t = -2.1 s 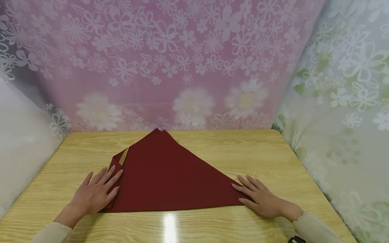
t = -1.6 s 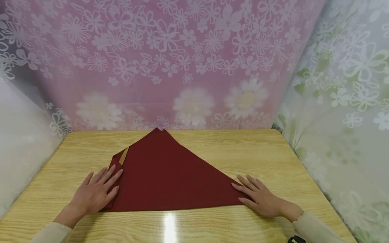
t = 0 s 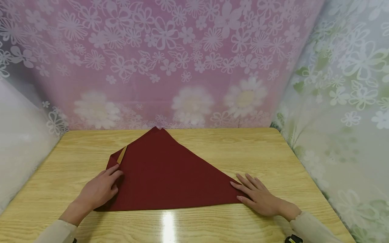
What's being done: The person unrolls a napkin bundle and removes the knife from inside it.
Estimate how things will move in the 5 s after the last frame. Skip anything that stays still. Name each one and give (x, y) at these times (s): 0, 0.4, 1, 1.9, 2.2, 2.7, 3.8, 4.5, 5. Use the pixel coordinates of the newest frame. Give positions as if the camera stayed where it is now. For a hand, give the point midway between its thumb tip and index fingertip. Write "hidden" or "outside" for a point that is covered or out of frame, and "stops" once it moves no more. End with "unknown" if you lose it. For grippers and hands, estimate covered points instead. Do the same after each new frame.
gold table knife: (119, 162) (118, 162) (114, 163) (106, 166) stops
left hand: (125, 179) (122, 177) (120, 176) (112, 177) (110, 177) (111, 180) (109, 185) stops

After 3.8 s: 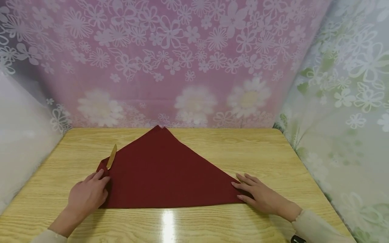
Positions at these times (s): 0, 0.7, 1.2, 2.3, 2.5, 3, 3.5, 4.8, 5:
gold table knife: (109, 167) (109, 167) (108, 167) (95, 167) stops
left hand: (112, 183) (112, 183) (111, 181) (99, 180) (99, 180) (103, 186) (101, 187) (97, 186) (95, 185)

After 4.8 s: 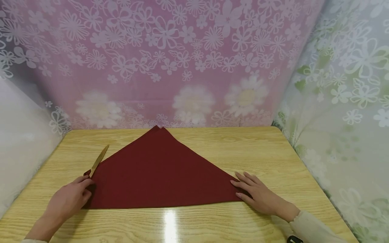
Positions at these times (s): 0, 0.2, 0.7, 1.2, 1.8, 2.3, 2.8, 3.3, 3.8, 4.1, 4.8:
left hand: (96, 187) (94, 186) (94, 187) (89, 186) (78, 188) (81, 188) (79, 193) (70, 198) (69, 195) (67, 197) (56, 197)

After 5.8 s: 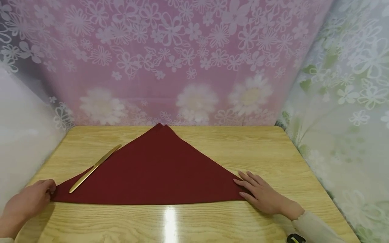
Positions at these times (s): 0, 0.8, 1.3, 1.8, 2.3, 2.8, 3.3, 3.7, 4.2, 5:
left hand: (57, 191) (57, 193) (64, 187) (75, 182) (88, 180) (96, 178) (95, 176) (92, 180) (89, 177) (89, 177)

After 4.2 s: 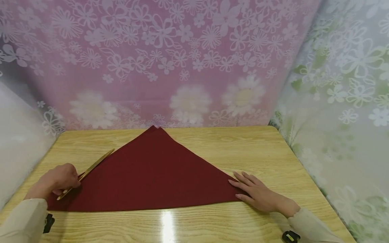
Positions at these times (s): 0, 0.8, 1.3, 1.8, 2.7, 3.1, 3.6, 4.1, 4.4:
gold table knife: (88, 171) (85, 172) (96, 161) (114, 155) (151, 147) (165, 144) (181, 142) (197, 143) (203, 145)
left hand: (80, 183) (80, 183) (90, 172) (108, 167) (148, 152) (163, 148) (181, 145) (196, 146) (200, 147)

